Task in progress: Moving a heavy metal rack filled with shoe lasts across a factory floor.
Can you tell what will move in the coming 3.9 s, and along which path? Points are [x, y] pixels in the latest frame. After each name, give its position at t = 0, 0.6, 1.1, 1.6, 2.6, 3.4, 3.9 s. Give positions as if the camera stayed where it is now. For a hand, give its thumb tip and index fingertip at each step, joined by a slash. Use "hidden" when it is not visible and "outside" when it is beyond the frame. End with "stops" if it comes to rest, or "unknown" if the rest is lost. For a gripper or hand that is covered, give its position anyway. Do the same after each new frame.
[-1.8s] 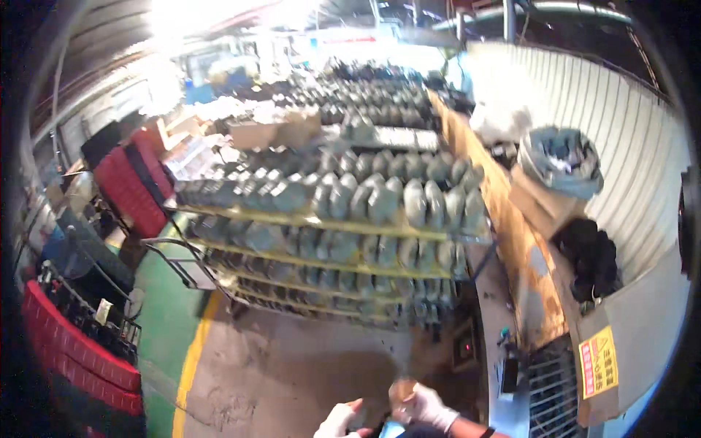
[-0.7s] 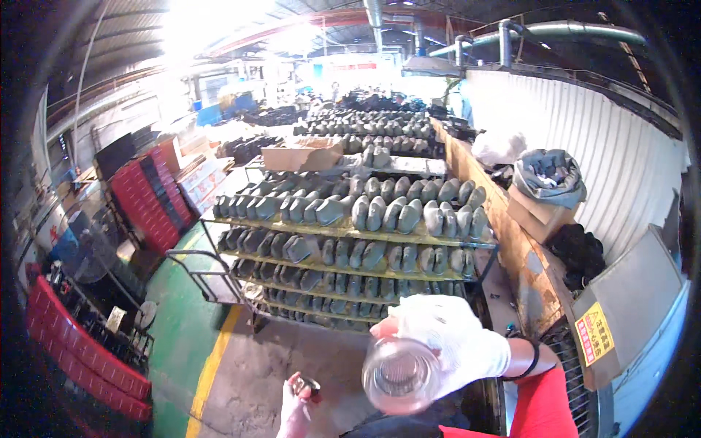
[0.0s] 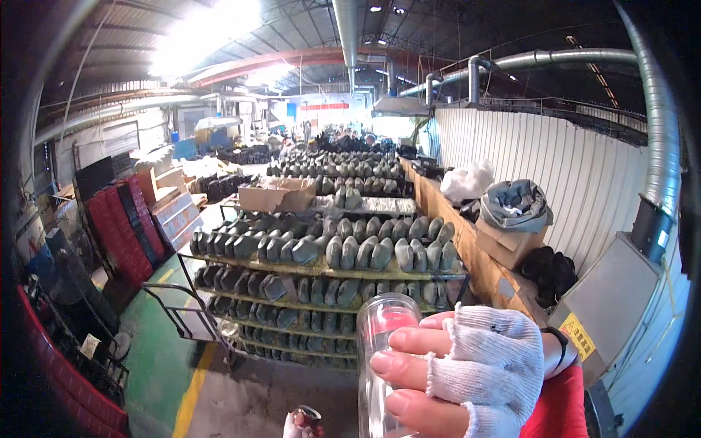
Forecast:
clear glass drinking bottle: [390, 372] [411, 343] [387, 411] [360, 407] [497, 343] hidden hidden
round brown bottle lid: [307, 417] [305, 419] [303, 420] [346, 403] [505, 337] hidden hidden
left hand: [304, 414]/[312, 415] [294, 414]/[303, 414] [296, 415]/[299, 407] [363, 418]/[347, 379] outside outside outside
right hand: [406, 392]/[398, 395] [404, 391]/[406, 375] [378, 407]/[375, 374] [362, 422]/[362, 399] [488, 342]/[493, 341] [454, 388]/[452, 383] [302, 364]/[302, 366]

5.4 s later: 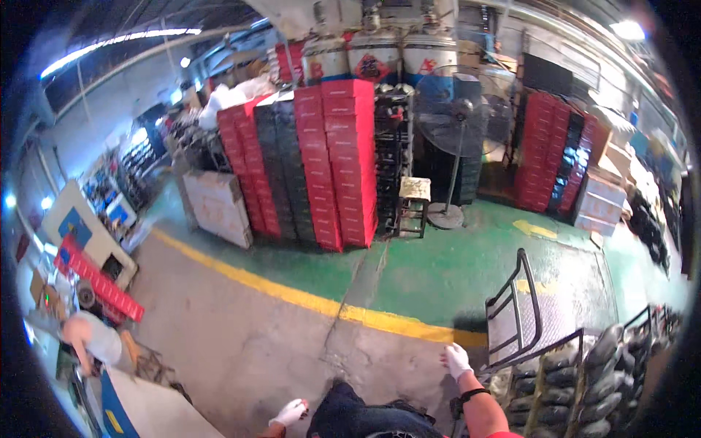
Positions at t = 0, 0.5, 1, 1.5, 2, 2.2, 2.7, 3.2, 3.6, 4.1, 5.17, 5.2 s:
grey platform trolley with tubular handle: [528, 323] [528, 323] [528, 323] [528, 323] [528, 323] [551, 303] [545, 318] [541, 322] [543, 313] [539, 312] [546, 311] [546, 311]
left hand: [307, 405]/[309, 405] [322, 386]/[323, 389] [361, 274]/[359, 278] [365, 297]/[358, 299] [379, 280]/[374, 285] [386, 278]/[382, 281] [420, 257]/[413, 260] [504, 253]/[508, 257] [503, 287]/[509, 295] [493, 281]/[494, 289] [499, 279]/[500, 283] [499, 279]/[500, 283]
right hand: [448, 347]/[445, 346] [464, 413]/[460, 417] [435, 424]/[429, 428] [405, 426]/[394, 432] [506, 284]/[512, 284] [518, 273]/[530, 268] [519, 336]/[522, 349] [506, 345]/[508, 358] [500, 347]/[504, 354] [490, 336]/[489, 345] [499, 331]/[500, 342] [499, 331]/[499, 342]

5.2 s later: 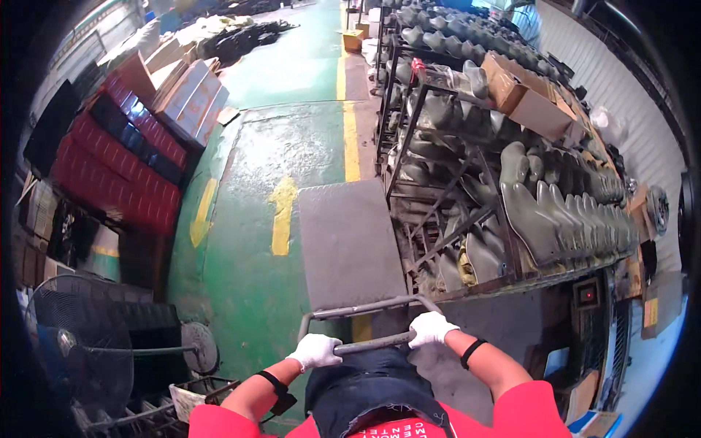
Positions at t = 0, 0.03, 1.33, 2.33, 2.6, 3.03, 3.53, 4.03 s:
grey platform trolley with tubular handle: [350, 257] [351, 257] [350, 240] [354, 251] [355, 253] [354, 253] [354, 250] [353, 243]
left hand: [341, 359]/[338, 350] [340, 359]/[338, 349] [327, 328]/[326, 315] [344, 343]/[340, 333] [343, 348]/[338, 338] [344, 350]/[340, 340] [345, 349]/[339, 339] [341, 331]/[336, 321]
right hand: [412, 346]/[417, 335] [412, 346]/[417, 336] [516, 275]/[504, 278] [516, 252]/[501, 269] [515, 251]/[501, 268] [516, 254]/[500, 271] [518, 259]/[499, 277] [518, 255]/[496, 270]

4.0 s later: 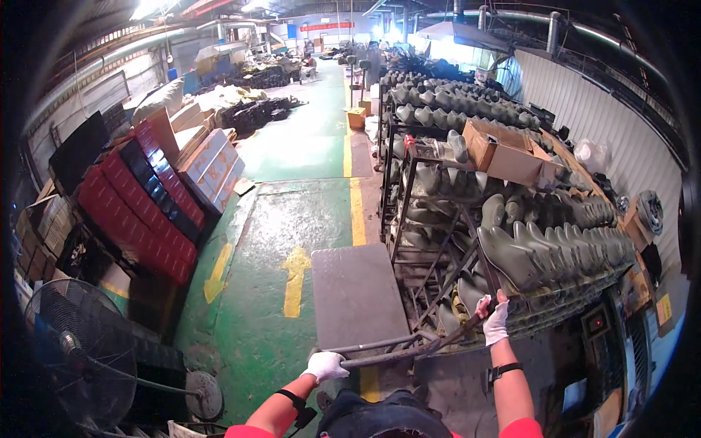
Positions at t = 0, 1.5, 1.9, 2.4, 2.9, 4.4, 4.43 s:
grey platform trolley with tubular handle: [358, 304] [360, 317] [360, 316] [360, 305] [358, 299] [361, 318] [361, 318]
left hand: [347, 374]/[342, 366] [347, 389]/[343, 382] [348, 393]/[344, 387] [349, 387]/[345, 381] [345, 370]/[342, 360] [349, 387]/[344, 380] [348, 387]/[343, 380]

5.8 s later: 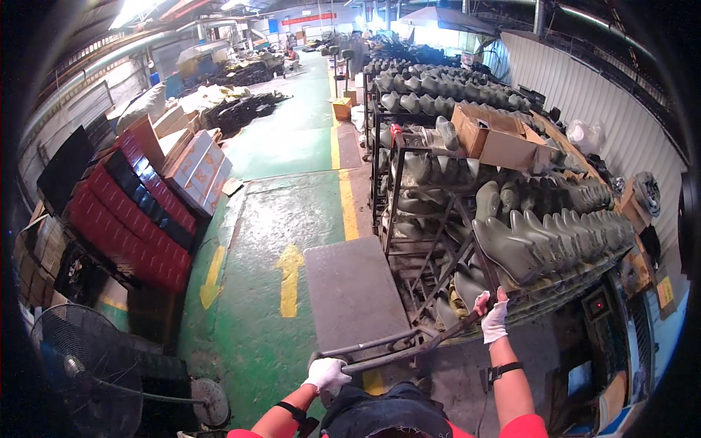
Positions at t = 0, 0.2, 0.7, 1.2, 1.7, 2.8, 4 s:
grey platform trolley with tubular handle: [355, 301] [354, 299] [355, 303] [356, 310] [358, 318] [357, 312] [360, 292]
left hand: [349, 378]/[344, 370] [347, 373]/[344, 362] [349, 372]/[346, 360] [349, 380]/[346, 368] [349, 388]/[344, 382] [349, 397]/[344, 388] [347, 359]/[341, 349]

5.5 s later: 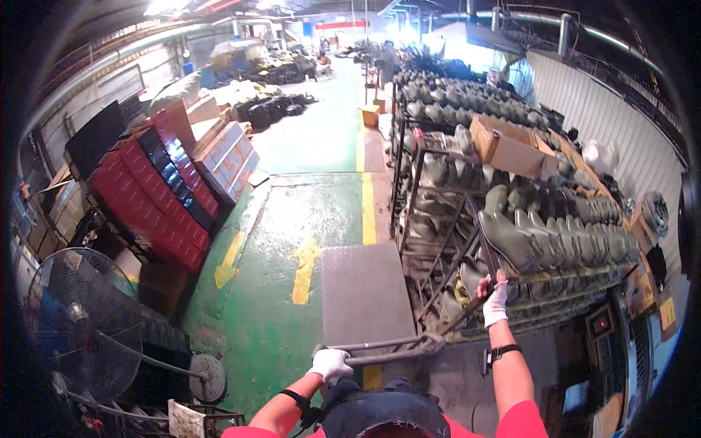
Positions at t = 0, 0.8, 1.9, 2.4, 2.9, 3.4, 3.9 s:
grey platform trolley with tubular handle: [367, 301] [366, 299] [366, 288] [366, 280] [366, 285] [366, 295] [367, 298]
left hand: [349, 369]/[347, 363] [349, 372]/[345, 365] [351, 366]/[347, 360] [352, 346]/[350, 338] [353, 348]/[350, 339] [350, 363]/[348, 356] [350, 372]/[345, 366]

